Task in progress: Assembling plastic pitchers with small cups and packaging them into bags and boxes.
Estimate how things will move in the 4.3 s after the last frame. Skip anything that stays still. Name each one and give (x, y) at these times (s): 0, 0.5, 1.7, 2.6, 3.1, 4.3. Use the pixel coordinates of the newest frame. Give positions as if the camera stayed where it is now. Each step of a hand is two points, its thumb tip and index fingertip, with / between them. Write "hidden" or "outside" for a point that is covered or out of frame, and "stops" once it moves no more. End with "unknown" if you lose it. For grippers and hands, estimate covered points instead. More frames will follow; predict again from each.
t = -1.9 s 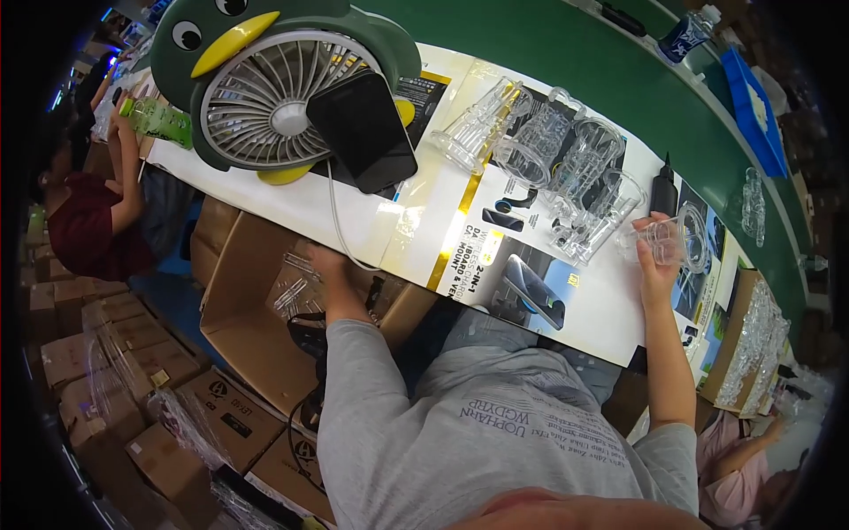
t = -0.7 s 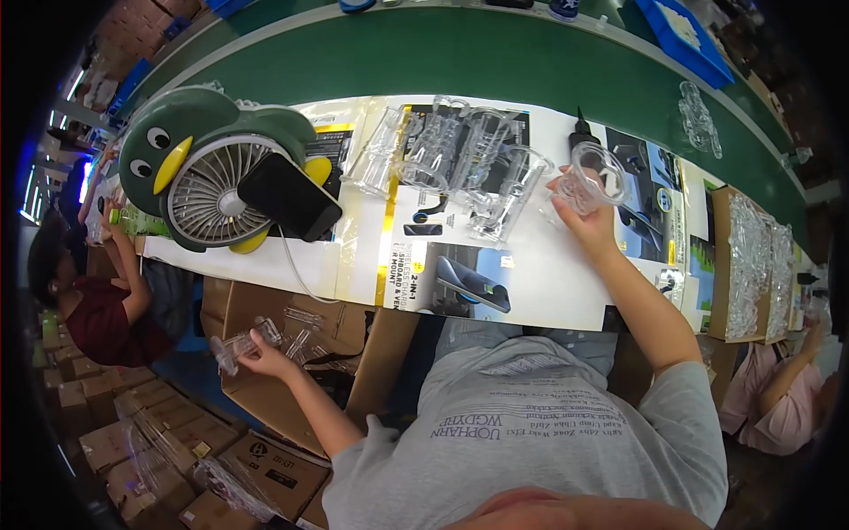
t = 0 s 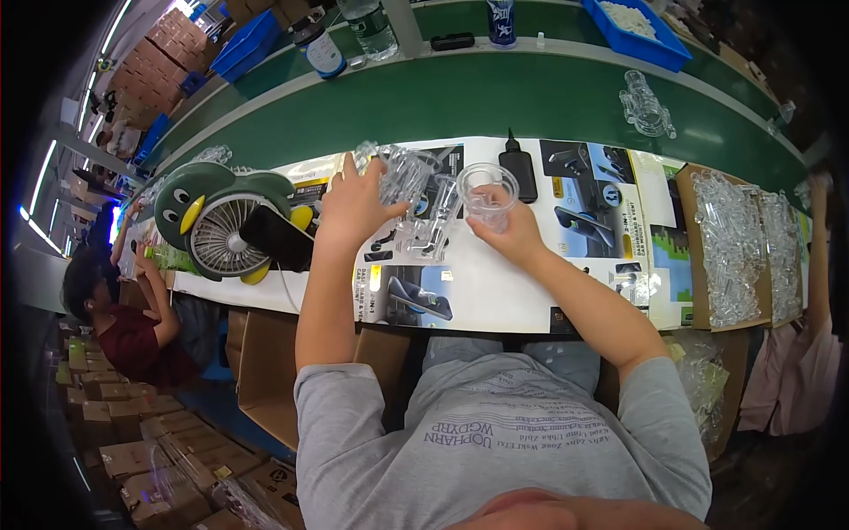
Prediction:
clear plastic legs piece with round rim: (487, 196) (470, 209) (486, 195) (652, 103) (606, 72) (526, 174)
clear plastic figure body with arms: (645, 106) (645, 106) (645, 106) (618, 97) (563, 41) (375, 124)
clear plastic legs piece with round rim: (358, 172) (347, 188) stops
left hand: (402, 207)/(378, 171) (410, 187)/(384, 136) (438, 286)/(435, 278) (563, 141)/(567, 128) (495, 66)/(489, 52) (237, 138)/(275, 66)
right hand: (472, 223)/(478, 196) (464, 236)/(461, 203) (474, 221)/(480, 196) (638, 85)/(633, 87) (603, 65)/(596, 61) (524, 220)/(523, 145)

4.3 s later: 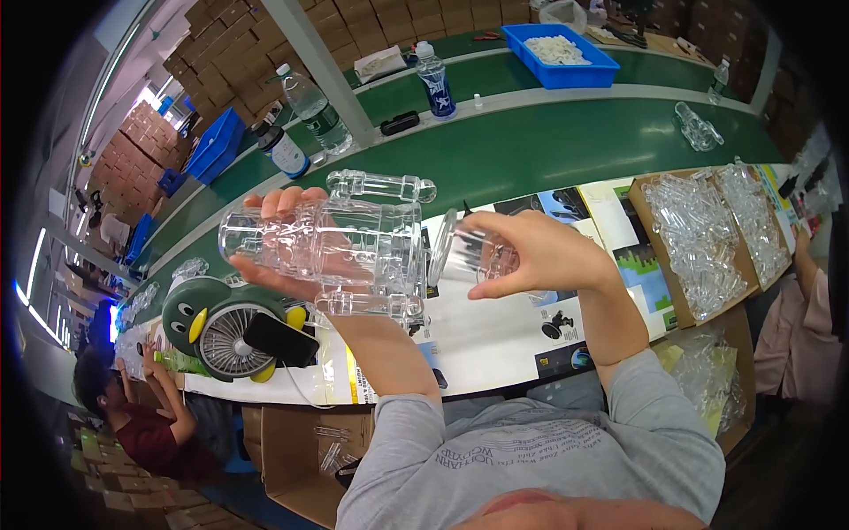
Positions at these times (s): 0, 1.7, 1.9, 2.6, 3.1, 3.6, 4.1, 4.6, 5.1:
clear plastic legs piece with round rim: (475, 254) (480, 259) (458, 279) (462, 303) (463, 255) (505, 159) (507, 153) (490, 166) (490, 166)
clear plastic figure body with arms: (338, 248) (335, 284) (338, 335) (351, 397) (331, 325) (434, 158) (445, 166) (427, 178) (427, 178)
black glue bottle with nozzle: (479, 247) (479, 247) (479, 247) (479, 247) (479, 247) (479, 247) (479, 247) (479, 247) (482, 228)
clear plastic legs piece with round rim: (406, 296) (406, 296) (406, 296) (406, 296) (406, 296) (406, 296) (406, 296) (406, 296) (419, 265)
left hand: (230, 269)/(248, 202) (224, 334)/(231, 237) (270, 446)/(201, 322) (345, 516)/(203, 414) (270, 418)/(205, 286) (210, 372)/(187, 367) (213, 350)/(196, 348) (370, 208)/(368, 216) (437, 275)/(414, 262)
right hand: (480, 295)/(468, 228) (465, 316)/(452, 255) (453, 298)/(440, 258) (444, 337)/(424, 298) (436, 282)/(432, 241) (508, 166)/(503, 148) (514, 165)/(500, 146) (494, 199)/(464, 199) (498, 233)/(476, 222)

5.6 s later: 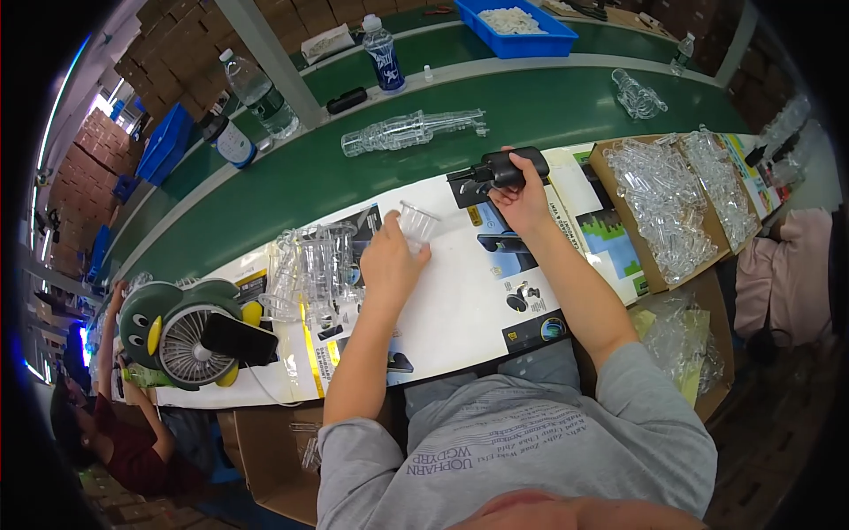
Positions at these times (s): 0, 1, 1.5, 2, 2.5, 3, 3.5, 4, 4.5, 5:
black glue bottle with nozzle: (509, 168) (481, 181) (469, 188) (469, 188) (473, 187) (475, 185) (481, 184) (484, 182) stops
clear plastic legs piece with round rim: (415, 228) (398, 230) (405, 231) (406, 232) (408, 233) (409, 235) (413, 235) (415, 237) stops
left hand: (423, 253)/(394, 221) (419, 235)/(395, 209) (416, 232)/(402, 207) unknown
right hand: (512, 156)/(503, 152) (503, 175)/(494, 162) (494, 185)/(485, 172) (493, 185)/(484, 173) (495, 183)/(485, 170) (497, 180)/(487, 169) (500, 179)/(491, 166) (501, 178)/(492, 163) stops

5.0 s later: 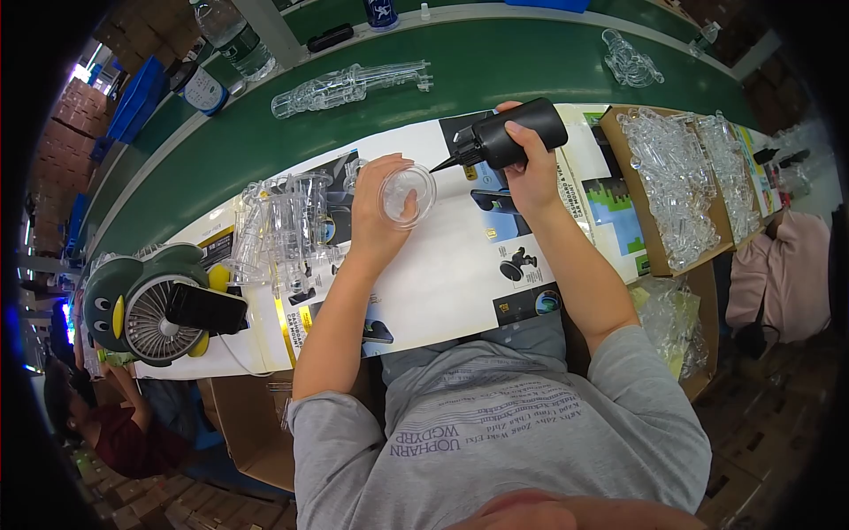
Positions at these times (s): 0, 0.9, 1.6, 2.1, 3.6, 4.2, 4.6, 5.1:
clear plastic legs piece with round rim: (406, 196) (404, 189) (402, 178) (402, 176) (401, 174) (402, 183) (404, 193) (410, 206)
left hand: (415, 191)/(408, 167) (417, 201)/(399, 167) (410, 197)/(389, 159) (408, 192)/(388, 160) (389, 182)/(389, 151) (388, 184)/(391, 156) (388, 189)/(397, 163) (398, 199)/(410, 176)

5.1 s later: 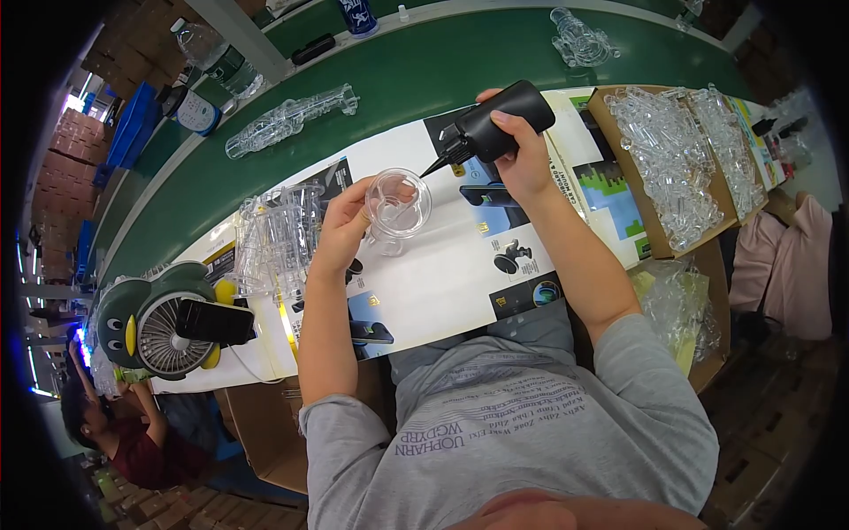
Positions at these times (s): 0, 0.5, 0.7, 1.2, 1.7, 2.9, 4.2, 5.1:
black glue bottle with nozzle: (501, 123) (500, 123) (500, 125) (499, 126) (499, 127) (495, 132) (487, 144) (484, 147)
clear plastic legs piece with round rim: (397, 208) (402, 216) (405, 219) (405, 222) (404, 224) (411, 238) (415, 257) (417, 260)
left hand: (384, 203)/(396, 178) (389, 208)/(405, 187) (391, 210)/(409, 192) (392, 213)/(410, 194) (390, 211)/(410, 196) (400, 226)/(423, 210) (411, 238)/(435, 231) (411, 242)/(435, 238)
right hand: (499, 116)/(485, 99) (498, 116)/(483, 99) (498, 118)/(482, 99) (498, 120)/(481, 102) (498, 121)/(482, 101) (495, 129)/(477, 106) (485, 140)/(464, 118) (484, 147)/(461, 126)

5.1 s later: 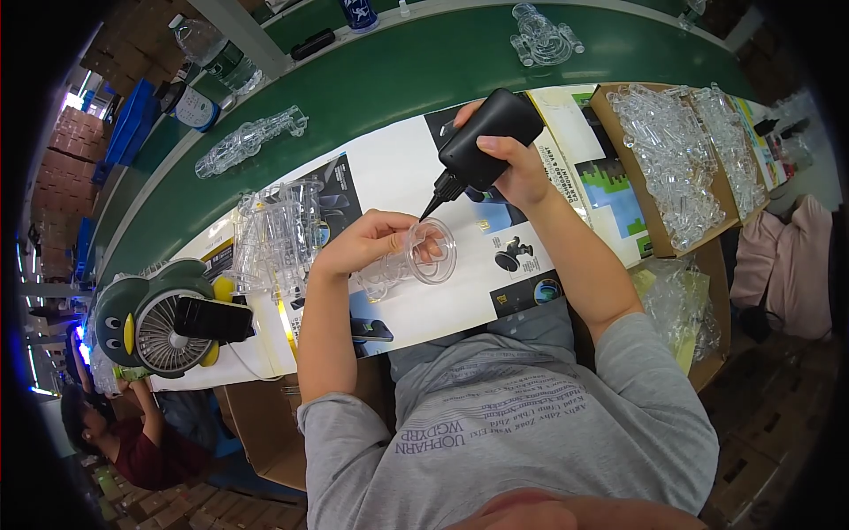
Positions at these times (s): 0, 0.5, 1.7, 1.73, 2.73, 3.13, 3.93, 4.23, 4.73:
black glue bottle with nozzle: (487, 143) (488, 143) (491, 123) (492, 118) (425, 152) stops
clear plastic legs piece with round rim: (418, 257) (418, 257) (415, 246) (414, 243) (375, 177) (478, 78) (526, 38) (491, 76) (420, 232)
clear plastic figure body with arms: (544, 37) (544, 37) (544, 37) (544, 37) (544, 37) (544, 37) (513, 18) (427, 30) (268, 185)
left hand: (412, 240)/(436, 235) (414, 241)/(437, 237) (412, 232)/(433, 226) (411, 229)/(431, 221) (348, 183)/(330, 151) (336, 170)/(330, 144) (339, 165)/(341, 141) (351, 167)/(351, 140) (263, 177)/(296, 145)
right hand: (486, 143)/(463, 122) (485, 144)/(462, 123) (493, 111)/(469, 101) (497, 106)/(476, 94) (398, 221)/(387, 157) (448, 98)/(448, 87) (502, 28)/(501, 32) (465, 103)/(455, 77) (422, 223)/(404, 195)

